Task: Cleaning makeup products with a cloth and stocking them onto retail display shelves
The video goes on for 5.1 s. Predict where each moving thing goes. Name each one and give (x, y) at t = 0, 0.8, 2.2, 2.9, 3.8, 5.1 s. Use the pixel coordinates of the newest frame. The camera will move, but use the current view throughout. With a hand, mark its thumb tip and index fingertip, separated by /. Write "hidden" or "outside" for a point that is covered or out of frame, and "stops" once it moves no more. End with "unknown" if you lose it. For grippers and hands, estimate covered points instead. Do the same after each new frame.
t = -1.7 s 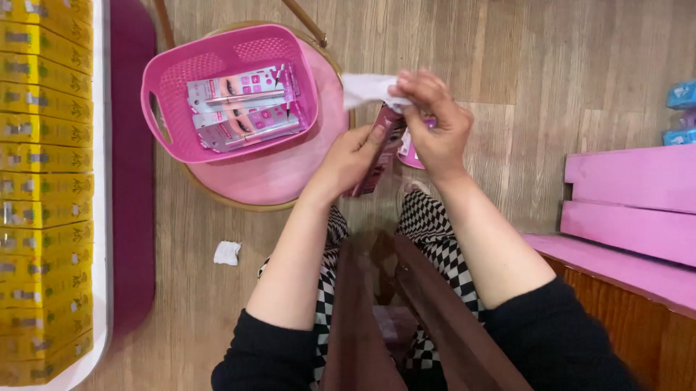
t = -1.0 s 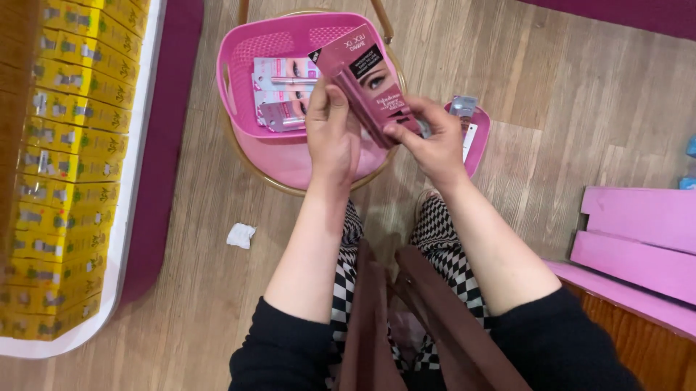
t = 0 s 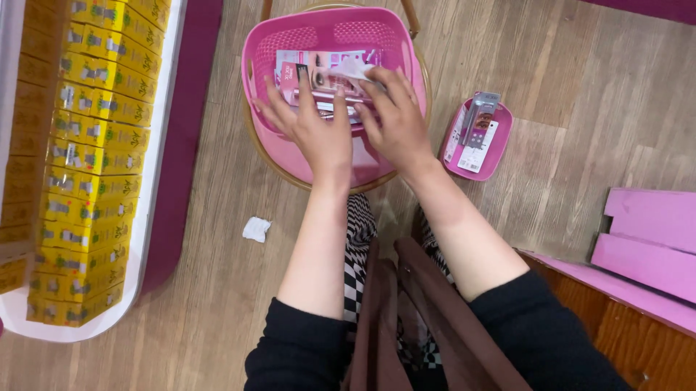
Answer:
white wiping cloth: (353, 70) (529, 109) (502, 106) (477, 158) (534, 94) (449, 148)
grey eyeliner pack: (478, 119) hidden (499, 78) (453, 121) (488, 158) (455, 91)
left hand: (338, 92)/(307, 71) (521, 117)/(526, 101) (482, 82)/(479, 79) (429, 124)/(444, 113) (475, 146)/(486, 140) (386, 108)/(435, 69)
right hand: (358, 104)/(362, 81) (523, 110)/(534, 102) (494, 90)/(499, 86) (470, 165)/(474, 154) (539, 117)/(534, 118) (452, 161)/(449, 162)

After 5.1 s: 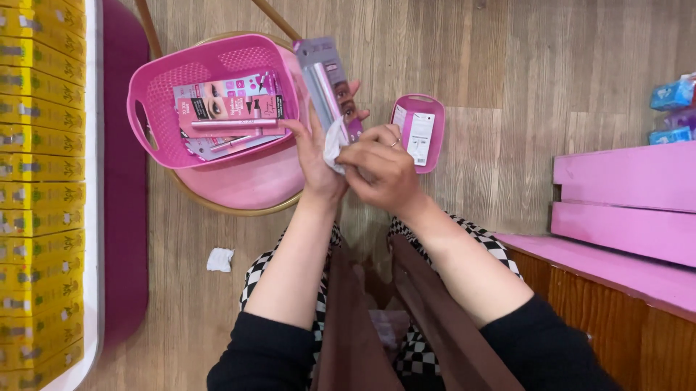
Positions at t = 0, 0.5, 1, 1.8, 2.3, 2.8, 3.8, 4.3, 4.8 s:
white wiping cloth: (335, 147) (361, 159) (387, 83) (338, 106) (307, 120) (272, 150) (359, 99) (433, 147) hidden
grey eyeliner pack: (329, 92) (311, 105) (376, 141) (281, 134) (326, 145) (250, 142) (225, 136) stops
left hand: (272, 120)/(318, 74) (278, 110)/(330, 91) (371, 136)/(380, 141) (236, 125)/(273, 103) (297, 133)/(329, 104) (188, 147)/(227, 106) (309, 115)/(308, 100) (421, 137)/(418, 123) (402, 130)/(390, 136)
right hand: (344, 159)/(336, 161) (365, 156)/(364, 168) (394, 100)/(388, 98) (296, 172)/(290, 168) (319, 134)/(311, 133) (289, 176)/(280, 160) (361, 96)/(363, 84) (432, 149)/(438, 139) (400, 147)/(400, 144)

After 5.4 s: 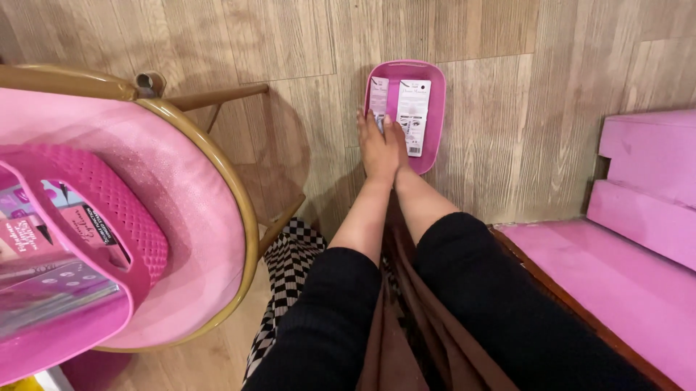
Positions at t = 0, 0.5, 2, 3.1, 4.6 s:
white wiping cloth: hidden (405, 137) outside outside outside
light pink eyeliner pack: (378, 103) (392, 112) (342, 290) (212, 195) (48, 225)
left hand: (388, 120)/(369, 111) (378, 122)/(365, 114) (292, 365)/(304, 323) outside/(168, 310) (55, 352)/outside
right hand: (385, 123)/(387, 125) (396, 121)/(399, 115) outside outside outside

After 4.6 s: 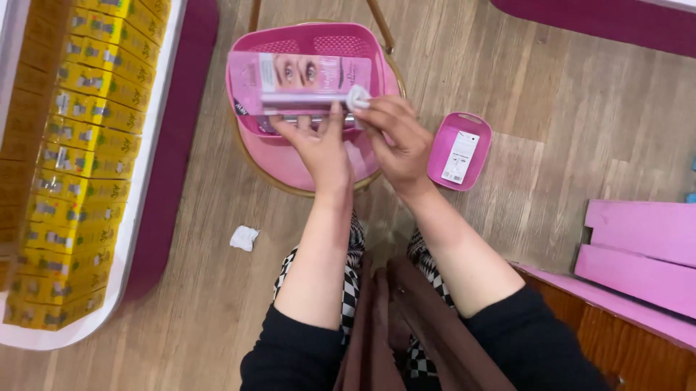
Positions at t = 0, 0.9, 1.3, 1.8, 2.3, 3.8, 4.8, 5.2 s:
white wiping cloth: (358, 99) (341, 99) (374, 91) (494, 134) (445, 171) (498, 105) (418, 148) (478, 93)
light pink eyeliner pack: (301, 84) (305, 88) (317, 87) (307, 97) stops
light pink eyeliner pack: (460, 156) (460, 156) (460, 156) (460, 156) (449, 157) (471, 89) (386, 91) (446, 96)
left hand: (336, 104)/(272, 104) (310, 110)/(257, 97) (347, 104)/(332, 80) (462, 157)/(462, 144) (440, 165)/(436, 170) (458, 95)/(465, 83) (359, 110)/(359, 89) (418, 134)/(425, 107)
right hand: (358, 119)/(354, 113) (352, 113)/(339, 116) (386, 106)/(371, 102) (488, 132)/(495, 128) (442, 173)/(447, 169) (488, 122)/(493, 106) (427, 158)/(412, 167) (466, 113)/(465, 106)

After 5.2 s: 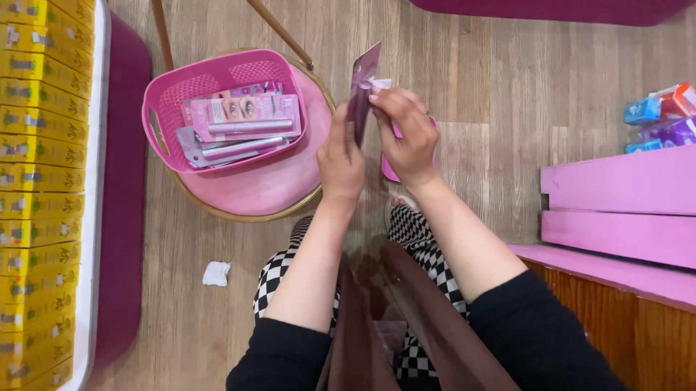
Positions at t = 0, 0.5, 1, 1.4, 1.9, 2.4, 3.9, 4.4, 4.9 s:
white wiping cloth: (380, 85) (345, 114) (377, 142) (341, 143) (341, 104) (356, 83) hidden (411, 158) (411, 158)
light pink eyeliner pack: (362, 92) (365, 92) (316, 105) (318, 127) (331, 119) (334, 125) (426, 125) (302, 84) (233, 123)
left hand: (348, 131)/(346, 106) (328, 124)/(338, 105) (272, 108)/(282, 109) (306, 115)/(313, 109) (323, 129)/(336, 125) (328, 139)/(339, 128) (429, 121)/(409, 107) (291, 109)/(258, 97) (187, 150)/(163, 144)
right hand: (376, 105)/(371, 99) (349, 133)/(345, 123) (381, 168)/(376, 167) (344, 159)/(346, 145) (326, 117)/(322, 109) (343, 98)/(341, 91) (456, 107)/(445, 117) (330, 104)/(326, 63) (270, 104)/(283, 57)

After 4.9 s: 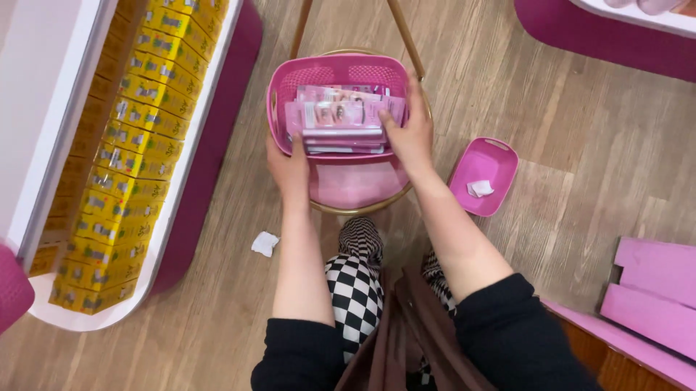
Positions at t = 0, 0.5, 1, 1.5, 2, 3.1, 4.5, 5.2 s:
light pink eyeliner pack: (343, 119) (351, 100) hidden hidden hidden hidden hidden hidden
large pink perforated basket: (339, 109) (347, 80) hidden hidden hidden hidden hidden hidden
left hand: (295, 134)/(275, 123) (257, 116)/(257, 115) unknown
right hand: (382, 110)/(411, 70) (399, 79)/(440, 40) unknown

